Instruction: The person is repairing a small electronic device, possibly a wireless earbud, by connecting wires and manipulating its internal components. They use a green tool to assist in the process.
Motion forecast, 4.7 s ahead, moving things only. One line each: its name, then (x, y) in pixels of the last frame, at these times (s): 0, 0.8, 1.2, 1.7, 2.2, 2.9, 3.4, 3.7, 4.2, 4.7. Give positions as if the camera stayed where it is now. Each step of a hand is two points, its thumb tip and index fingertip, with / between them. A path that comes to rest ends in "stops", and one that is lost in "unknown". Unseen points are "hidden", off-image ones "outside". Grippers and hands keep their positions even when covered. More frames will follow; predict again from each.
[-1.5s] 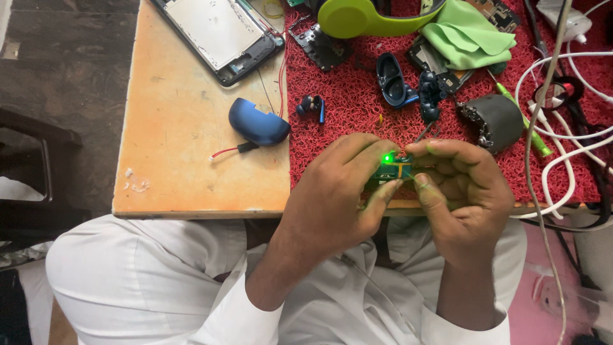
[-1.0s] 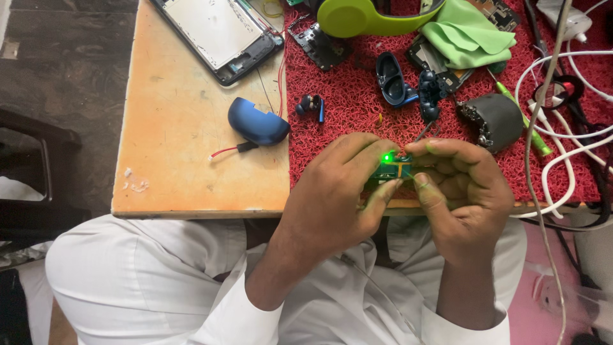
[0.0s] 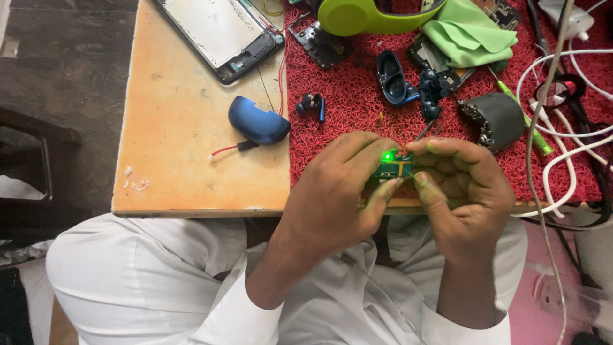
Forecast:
earbud case inner assembly with green LED: (393, 168) (392, 167) (392, 168) (392, 167) (392, 167) (392, 166) (392, 163) (392, 162) (390, 161) (390, 148)
left hand: (392, 185)/(396, 146) (391, 185)/(395, 146) (392, 185)/(393, 144) (392, 185)/(393, 144) (391, 185)/(392, 144) (391, 185)/(392, 141) (391, 190)/(397, 122) (391, 185)/(397, 134) (391, 186)/(389, 108) (374, 180)/(390, 120)

